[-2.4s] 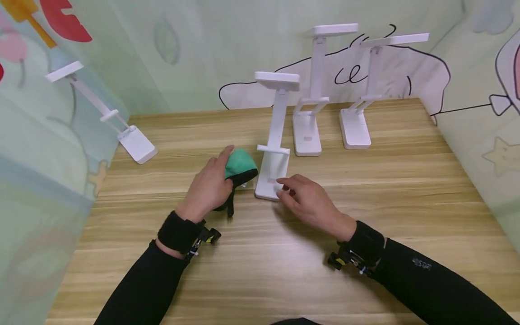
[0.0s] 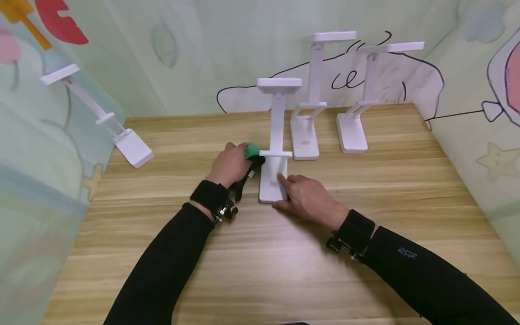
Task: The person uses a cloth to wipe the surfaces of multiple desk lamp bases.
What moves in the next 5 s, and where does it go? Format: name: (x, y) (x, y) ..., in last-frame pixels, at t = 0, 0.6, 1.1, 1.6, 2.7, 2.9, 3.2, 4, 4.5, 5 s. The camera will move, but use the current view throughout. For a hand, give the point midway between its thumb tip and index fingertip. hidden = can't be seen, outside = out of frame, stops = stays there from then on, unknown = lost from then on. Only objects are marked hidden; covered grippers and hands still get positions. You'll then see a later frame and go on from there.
green and black cloth: (250, 158) (254, 186) (271, 192) (272, 195) (250, 182) (274, 174) (272, 173) (244, 186) stops
white folding desk lamp: (276, 143) (276, 142) (276, 142) (277, 142) (276, 143) (277, 143) (277, 143) (277, 144) (271, 125) (267, 111)
left hand: (256, 158) (260, 187) (274, 196) (272, 194) (248, 183) (272, 172) (273, 171) (244, 182) stops
right hand: (282, 190) (282, 190) (286, 188) (287, 188) (285, 190) (288, 195) (286, 192) (288, 195) (283, 177) (279, 161)

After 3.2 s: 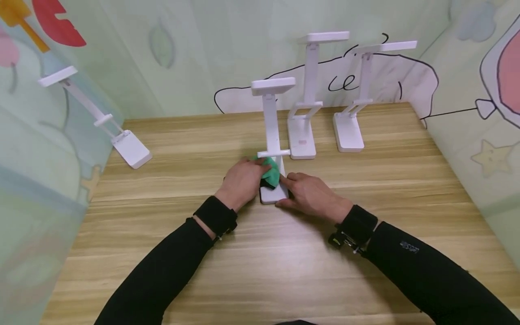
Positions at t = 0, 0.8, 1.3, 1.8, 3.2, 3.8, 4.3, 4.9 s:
green and black cloth: (269, 172) (242, 185) (243, 185) (244, 185) (247, 184) (256, 188) (272, 185) (283, 186)
white folding desk lamp: (273, 143) (273, 143) (268, 125) (263, 111) stops
left hand: (270, 170) (242, 182) (243, 182) (244, 182) (247, 179) (264, 169) (276, 168) (255, 169)
right hand: (283, 191) (285, 194) (280, 176) (276, 161) (286, 165) (277, 180) (271, 186) (290, 182)

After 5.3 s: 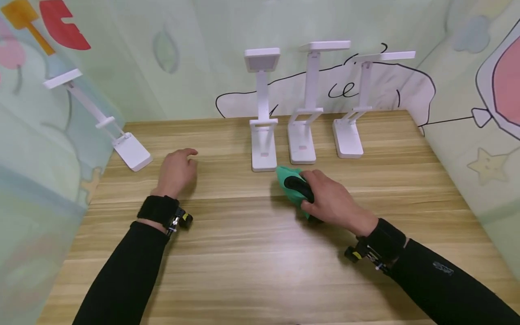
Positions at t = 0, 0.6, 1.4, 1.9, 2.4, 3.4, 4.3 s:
white folding desk lamp: (101, 118) (101, 118) (121, 123) (133, 125) (135, 127) (168, 138) (223, 165)
left hand: (201, 156) (163, 157) (179, 169) (183, 168) (177, 171) (205, 181) (242, 215)

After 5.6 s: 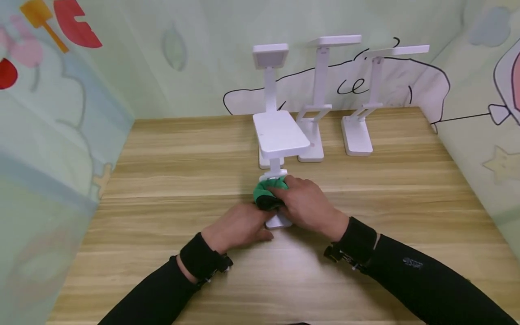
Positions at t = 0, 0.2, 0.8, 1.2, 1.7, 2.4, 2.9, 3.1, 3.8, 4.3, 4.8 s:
green and black cloth: (271, 194) (269, 193) (274, 194) (279, 191) (271, 195) (296, 185) (297, 188) (290, 196) (290, 206) (287, 198) (281, 187)
left hand: (279, 225) (279, 224) (279, 221) (280, 218) (277, 221) (281, 215) (283, 214) (280, 217) (278, 216) (276, 215) (275, 219)
right hand: (280, 196) (284, 196) (288, 199) (291, 194) (282, 196) (298, 182) (300, 191) (295, 201) (297, 211) (296, 204) (289, 191)

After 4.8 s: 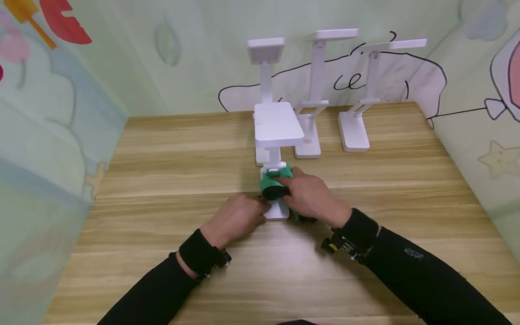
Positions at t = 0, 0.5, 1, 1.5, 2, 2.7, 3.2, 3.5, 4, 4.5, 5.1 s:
green and black cloth: (278, 184) (282, 187) (295, 201) (290, 195) (287, 197) (322, 185) (267, 207) (243, 188) (270, 192) (248, 193) (273, 190)
left hand: (271, 217) (273, 217) (276, 213) (276, 212) (274, 213) (271, 202) (278, 191) (255, 188) (275, 191) (250, 194) (275, 188)
right hand: (286, 189) (295, 196) (304, 205) (296, 202) (294, 202) (322, 181) (279, 212) (288, 205) (283, 209) (283, 208) (289, 216)

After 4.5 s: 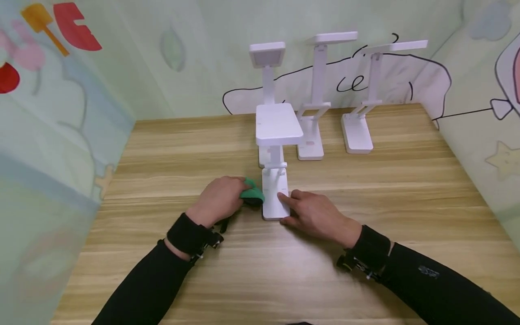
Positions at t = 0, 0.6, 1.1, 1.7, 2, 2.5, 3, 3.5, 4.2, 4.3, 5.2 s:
green and black cloth: (250, 194) (276, 191) (259, 191) (266, 191) (242, 170) (258, 165) (253, 172) (249, 170) (243, 175) (243, 172) (249, 192)
left hand: (253, 195) (278, 189) (258, 194) (267, 188) (246, 167) (264, 165) (252, 177) (254, 169) (247, 174) (250, 172) (256, 194)
right hand: (285, 208) (291, 216) (286, 208) (287, 209) (286, 208) (284, 208) (283, 206) (283, 179) stops

